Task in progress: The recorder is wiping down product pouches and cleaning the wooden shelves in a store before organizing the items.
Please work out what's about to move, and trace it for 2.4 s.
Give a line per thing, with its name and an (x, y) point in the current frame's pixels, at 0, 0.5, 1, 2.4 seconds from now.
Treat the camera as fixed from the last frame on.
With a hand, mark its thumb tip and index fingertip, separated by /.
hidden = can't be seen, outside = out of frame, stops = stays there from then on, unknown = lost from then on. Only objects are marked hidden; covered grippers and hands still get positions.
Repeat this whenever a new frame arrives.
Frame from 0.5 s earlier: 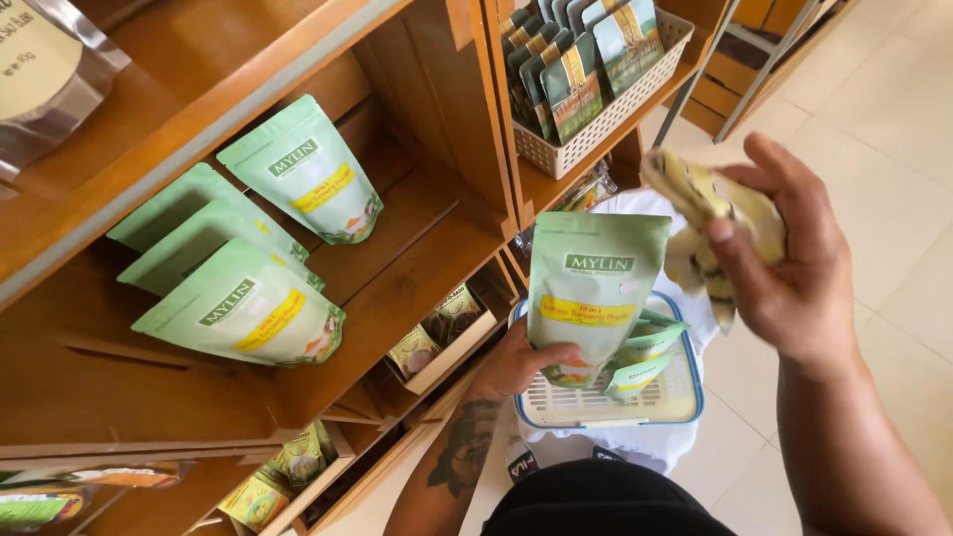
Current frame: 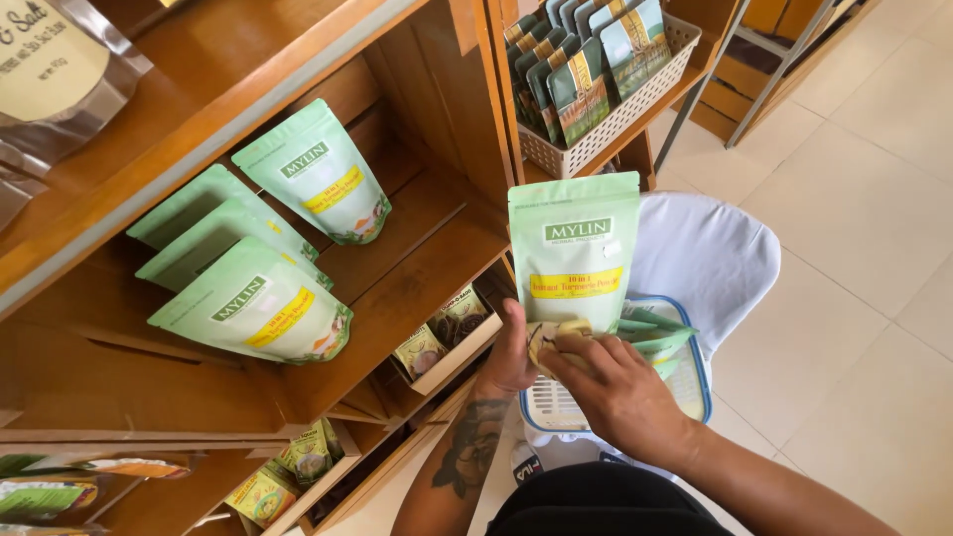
green Mylin turmeric pouch: (573, 268) (551, 256) (559, 282) (393, 229)
yellow striped cloth: (554, 341) (556, 335) (635, 292) (472, 267)
left hand: (513, 313)/(561, 313) (535, 315)/(537, 287) (541, 321)/(545, 304) (402, 254)/(389, 253)
right hand: (574, 377)/(546, 344) (574, 360)/(546, 344) (639, 248)/(624, 228) (434, 225)/(438, 218)

